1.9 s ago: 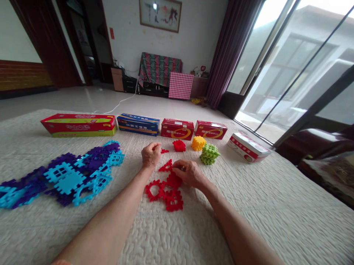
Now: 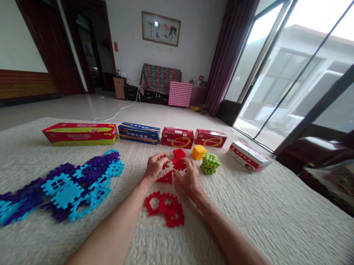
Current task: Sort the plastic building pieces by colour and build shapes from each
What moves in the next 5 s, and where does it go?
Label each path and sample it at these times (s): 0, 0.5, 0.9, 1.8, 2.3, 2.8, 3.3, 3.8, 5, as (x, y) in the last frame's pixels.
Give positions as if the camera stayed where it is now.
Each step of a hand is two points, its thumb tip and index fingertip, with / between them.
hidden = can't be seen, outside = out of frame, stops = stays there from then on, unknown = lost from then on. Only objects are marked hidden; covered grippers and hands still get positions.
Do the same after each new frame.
red solid square piece: (179, 164) (179, 151) (176, 151) (180, 153) (180, 153) hidden hidden hidden hidden
red square piece with arched opening: (168, 202) (168, 202) (168, 202) (168, 202) (169, 200) (180, 158) (179, 149) stops
red square piece with round hole: (154, 203) (154, 203) (154, 203) (154, 203) (154, 203) (154, 203) (154, 203) (154, 203) (181, 171)
red triangle piece: (166, 165) (165, 161) (164, 162) (163, 161) (160, 162) (161, 160) stops
left hand: (168, 158)/(169, 156) (164, 156)/(166, 154) (165, 156)/(166, 154) (162, 157)/(164, 155) (158, 168)/(160, 165) (159, 166)/(163, 163) (158, 165)/(162, 163) (154, 162)/(157, 160) (154, 161)/(156, 159)
right hand: (176, 169)/(179, 160) (177, 154)/(179, 148) (175, 155)/(176, 148) (176, 176)/(171, 174) (167, 212)/(164, 202) (180, 167)/(176, 154) (182, 152)/(176, 143) (179, 163)/(174, 159) (183, 164)/(186, 176)

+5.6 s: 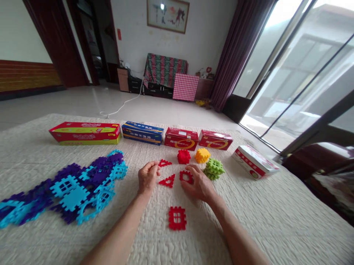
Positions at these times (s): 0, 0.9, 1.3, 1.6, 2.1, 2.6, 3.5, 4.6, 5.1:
red square piece with round hole: (186, 177) (184, 158) (184, 154) (182, 154) hidden hidden hidden hidden hidden
stack of red square pieces: (184, 157) (184, 157) (184, 157) (184, 157) (181, 158) (180, 159) (184, 170) (218, 194) (226, 195)
right hand: (185, 182)/(184, 169) (184, 164)/(182, 154) (186, 157)/(182, 149) (184, 161)/(176, 146) (183, 164)/(175, 150) (183, 165)/(174, 152) (185, 179)/(178, 161) (219, 203)/(208, 179) (225, 208)/(214, 183)

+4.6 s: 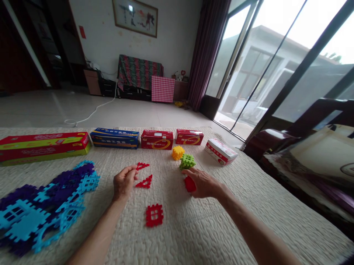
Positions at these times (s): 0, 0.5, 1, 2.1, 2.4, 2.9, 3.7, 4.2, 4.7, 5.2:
red square window piece: (154, 215) (154, 215) (152, 215) (174, 179) (196, 172) (195, 179) stops
red triangle piece: (142, 166) (142, 166) (141, 166) (142, 166) (143, 167) (140, 168) (144, 171) (144, 171) (145, 174) (150, 179)
red triangle piece: (145, 183) (145, 183) (145, 183) (145, 183) (145, 183) (145, 183) (148, 186) (153, 178) stops
left hand: (136, 170)/(137, 167) (136, 170)/(137, 167) (136, 170)/(137, 167) (138, 171)/(139, 168) (138, 171)/(140, 167) (137, 172)/(141, 163) (141, 175)/(147, 168) (143, 172)/(146, 168) (144, 175)/(147, 167) (150, 181)/(153, 166)
right hand: (192, 192)/(182, 173) (194, 194)/(184, 175) (154, 223)/(151, 218) (177, 188)/(170, 178) (200, 179)/(192, 172) (157, 196)/(147, 184) (156, 193)/(146, 185) (159, 181)/(154, 175) (156, 182)/(154, 174) (157, 187)/(156, 170)

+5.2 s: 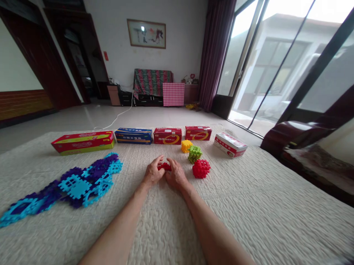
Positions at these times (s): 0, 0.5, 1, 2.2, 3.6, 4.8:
red triangle piece: (166, 167) (162, 167) (165, 169) hidden (178, 178) hidden
right hand: (168, 173)/(166, 159) (164, 169)/(161, 163) (166, 170)/(163, 167) (205, 166)/(200, 156) (181, 181)/(179, 174) (190, 169)/(181, 164)

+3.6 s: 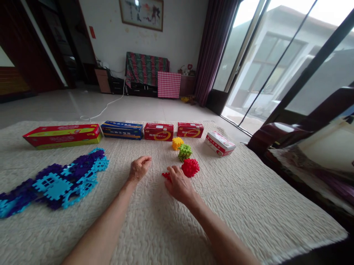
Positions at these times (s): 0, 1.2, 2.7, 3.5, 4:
light blue square piece with cut-outs: hidden (99, 164) (108, 170) (125, 164) (125, 164)
left hand: (150, 161)/(152, 158) (150, 160)/(151, 158) (128, 161)/(128, 153) (69, 185)/(70, 175) (93, 188)/(96, 177)
right hand: (169, 180)/(168, 173) (178, 170)/(169, 164) (146, 157)/(144, 157) stops

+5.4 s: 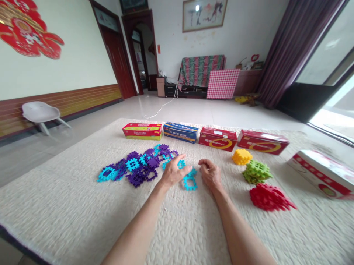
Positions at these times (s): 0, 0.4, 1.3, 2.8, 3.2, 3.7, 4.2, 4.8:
light blue square piece with cut-outs: (181, 164) (180, 165) (188, 166) hidden hidden hidden hidden hidden
light blue square frame piece: (107, 174) (107, 174) (107, 174) (108, 170) (127, 185) (138, 177) stops
left hand: (188, 166)/(186, 155) (175, 165)/(176, 160) (136, 164)/(136, 155) (114, 167)/(108, 162) (133, 165)/(131, 161) (134, 153)/(135, 150) (144, 153)/(144, 151) (146, 153)/(149, 152)
right hand: (203, 165)/(199, 163) (197, 165)/(194, 163) (190, 170)/(189, 164) (188, 174)/(184, 168) (177, 184)/(173, 176) (174, 187)/(170, 178) (160, 197)/(157, 185) (145, 191)/(138, 183)

